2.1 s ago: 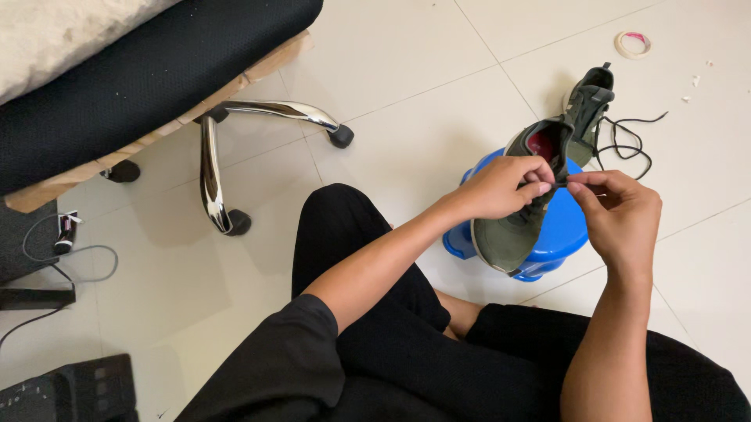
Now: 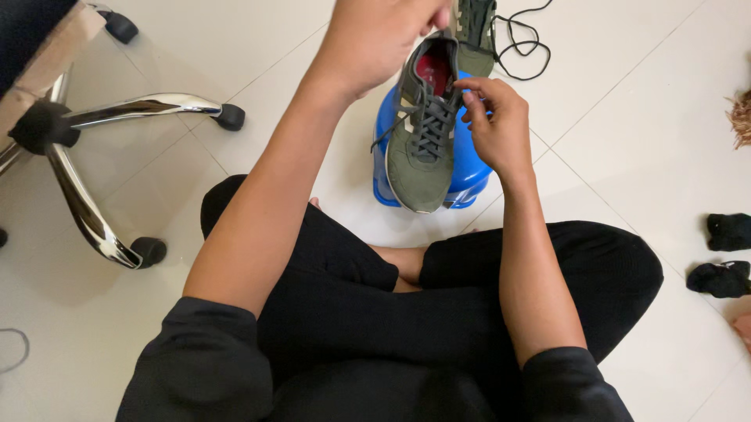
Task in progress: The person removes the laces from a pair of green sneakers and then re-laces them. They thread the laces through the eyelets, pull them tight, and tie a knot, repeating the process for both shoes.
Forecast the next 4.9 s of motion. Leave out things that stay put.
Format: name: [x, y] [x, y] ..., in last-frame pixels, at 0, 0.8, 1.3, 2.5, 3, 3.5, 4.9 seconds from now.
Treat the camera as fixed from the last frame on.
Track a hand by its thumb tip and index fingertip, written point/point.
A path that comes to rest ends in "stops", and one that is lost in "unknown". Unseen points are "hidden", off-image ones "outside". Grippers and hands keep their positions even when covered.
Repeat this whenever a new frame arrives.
dark shoelace: [433, 117] [438, 122] [442, 117] [429, 138] [435, 127] stops
left hand: [453, 5]/[445, 23] [429, 99]/[426, 97] [435, 101]/[431, 100] [454, 92]/[454, 86] [446, 95]/[443, 90] [446, 94]/[443, 91] [449, 101]/[449, 90]
right hand: [467, 95]/[459, 88] [450, 102]/[453, 99] [450, 98]/[448, 90] [461, 100]/[472, 97] [469, 99]/[470, 93] [467, 100]/[467, 97] [459, 105]/[459, 98]

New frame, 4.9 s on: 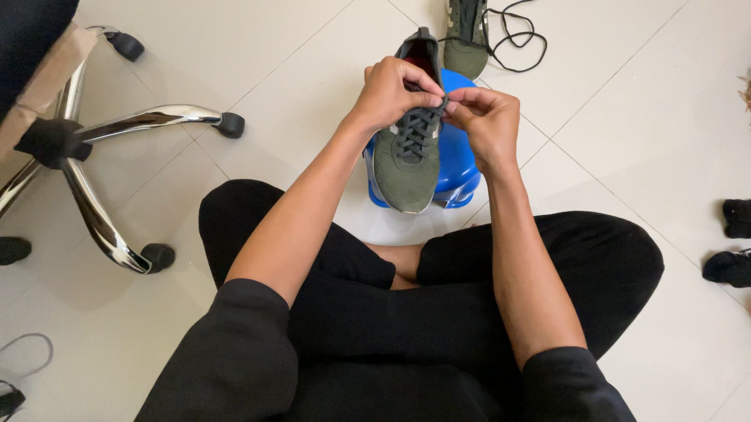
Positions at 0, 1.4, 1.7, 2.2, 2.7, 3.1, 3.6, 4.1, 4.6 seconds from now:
dark shoelace: [418, 127] [437, 117] [435, 120] [413, 138] [418, 128] stops
left hand: [438, 101]/[437, 90] [409, 145]/[415, 101] [422, 126]/[417, 100] [413, 108]/[419, 114] [416, 107]/[413, 106] [408, 95]/[413, 94] [412, 113]/[406, 110] [424, 86]/[414, 97] [408, 71]/[404, 76]
right hand: [449, 105]/[448, 98] [662, 93]/[663, 88] [677, 81]/[673, 77] [492, 137]/[491, 139] [418, 142]/[445, 116] [419, 150]/[445, 102] [415, 155]/[425, 122] [432, 131]/[456, 91] [433, 130]/[453, 103]

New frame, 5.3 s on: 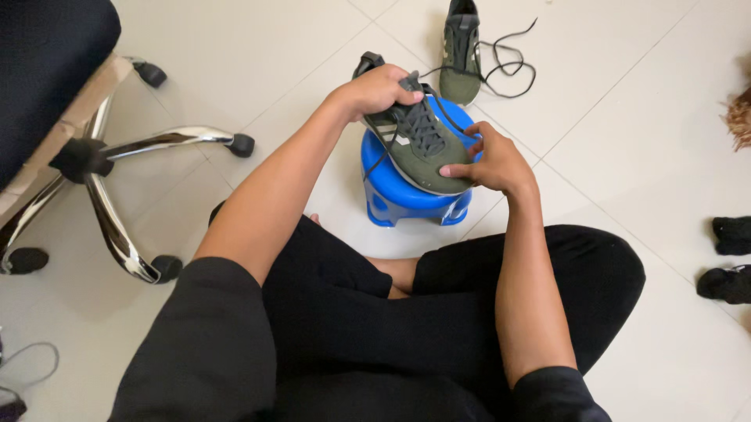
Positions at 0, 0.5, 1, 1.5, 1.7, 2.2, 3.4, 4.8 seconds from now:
olive green sneaker: [414, 129] [395, 121] [390, 112] [408, 41] [419, 40] [407, 50] [364, 39] [364, 39]
olive green sneaker: [460, 52] [460, 52] [460, 52] [460, 52] [460, 52] [460, 52] [452, 69] [440, 127]
dark shoelace: [507, 66] [507, 66] [507, 66] [507, 66] [507, 66] [507, 66] [447, 116] [478, 86]
left hand: [419, 95]/[415, 99] [414, 34]/[413, 27] [372, 38]/[371, 56] [362, 86]/[375, 85] [388, 105]/[389, 102] [399, 113]/[392, 106] [409, 92]/[408, 87] [296, 22]/[306, 21]
right hand: [442, 167]/[464, 132] [401, 171]/[379, 153] [381, 165]/[379, 137] [412, 78]/[408, 73] [426, 69]/[419, 65] [413, 76]/[415, 81] [469, 10]/[481, 23] [568, 130]/[564, 136]

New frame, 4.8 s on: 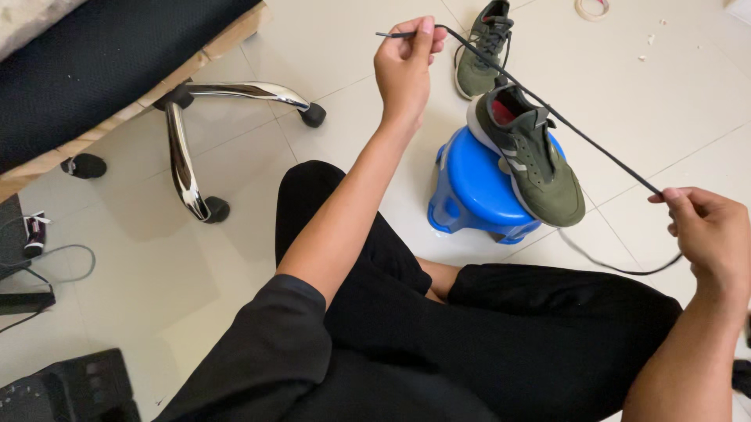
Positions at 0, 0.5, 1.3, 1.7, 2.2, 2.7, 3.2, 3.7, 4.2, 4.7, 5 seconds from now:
olive green sneaker: [527, 155] [531, 154] [527, 152] [525, 141] [516, 139] [507, 142] stops
dark shoelace: [569, 125] [550, 237] [570, 229] [564, 225] [554, 227] [533, 245] [561, 244] [563, 241] stops
left hand: [442, 26]/[448, 27] [544, 143]/[537, 127] [528, 160]/[537, 152] [502, 180]/[520, 166] [513, 213]/[515, 164] [509, 187]/[516, 158] [512, 180]/[518, 164] [510, 168]/[515, 162] [514, 166]/[515, 157] [515, 159]/[516, 150] [510, 155]/[512, 151]
right hand: [661, 193]/[653, 197] [538, 138]/[538, 126] [568, 168]/[565, 160] [552, 171]/[549, 167] [544, 169]/[546, 168] [533, 170]/[536, 167] [529, 172]/[532, 167] [531, 169]/[532, 162] [529, 170]/[532, 164] [527, 147]/[534, 153] [530, 144]/[537, 149]

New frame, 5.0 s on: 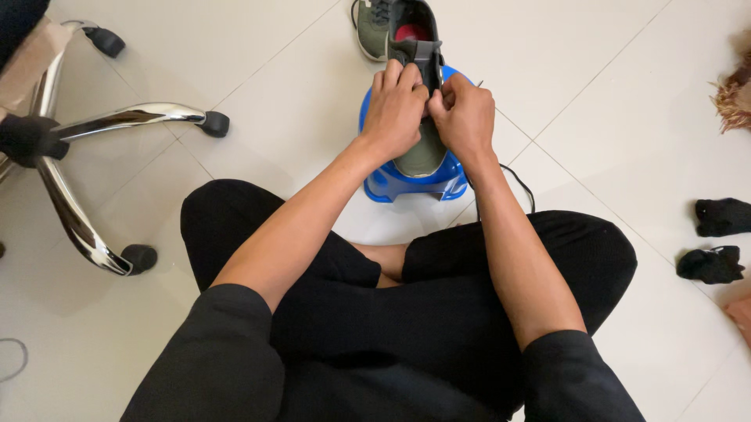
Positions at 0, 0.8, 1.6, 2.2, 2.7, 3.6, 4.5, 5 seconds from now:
olive green sneaker: [418, 88] [426, 105] [419, 98] stops
dark shoelace: [507, 178] [416, 120] [431, 171] [425, 175] [432, 183] stops
left hand: [420, 109]/[420, 103] [357, 15]/[353, 14] [426, 148]/[395, 117] [411, 143]/[395, 114] stops
right hand: [437, 91]/[446, 95] [446, 97]/[456, 67] [433, 114]/[438, 109] [419, 119]/[416, 112] [415, 127]/[416, 121] [415, 127]/[416, 107] [413, 123]/[418, 115] [415, 125]/[414, 117]

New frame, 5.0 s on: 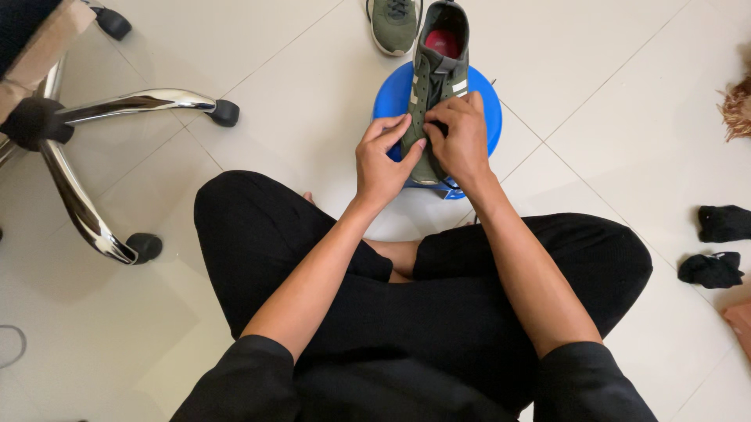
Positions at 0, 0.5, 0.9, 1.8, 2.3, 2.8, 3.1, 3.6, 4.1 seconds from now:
olive green sneaker: [437, 96] [436, 97] [440, 96] [413, 115] [425, 115] [437, 108] [430, 111] [428, 141] [428, 141]
dark shoelace: [446, 182] [446, 186] [447, 184] [463, 157] [477, 183] [358, 130] [342, 134] [399, 138] [573, 72]
left hand: [420, 142]/[410, 114] [422, 143]/[411, 115] [423, 137]/[412, 115] [420, 125]/[413, 124] [394, 126]/[393, 134] [175, 141]/[182, 149] [110, 156]/[125, 162] [147, 51]/[170, 86] [555, 62]/[579, 45]
right hand: [427, 126]/[427, 118] [428, 126]/[429, 119] [426, 123]/[426, 119] [452, 91]/[445, 100] [456, 113]/[474, 97] [465, 105]/[478, 102] [450, 112]/[468, 109] [484, 147]/[482, 141] [695, 56]/[681, 57]

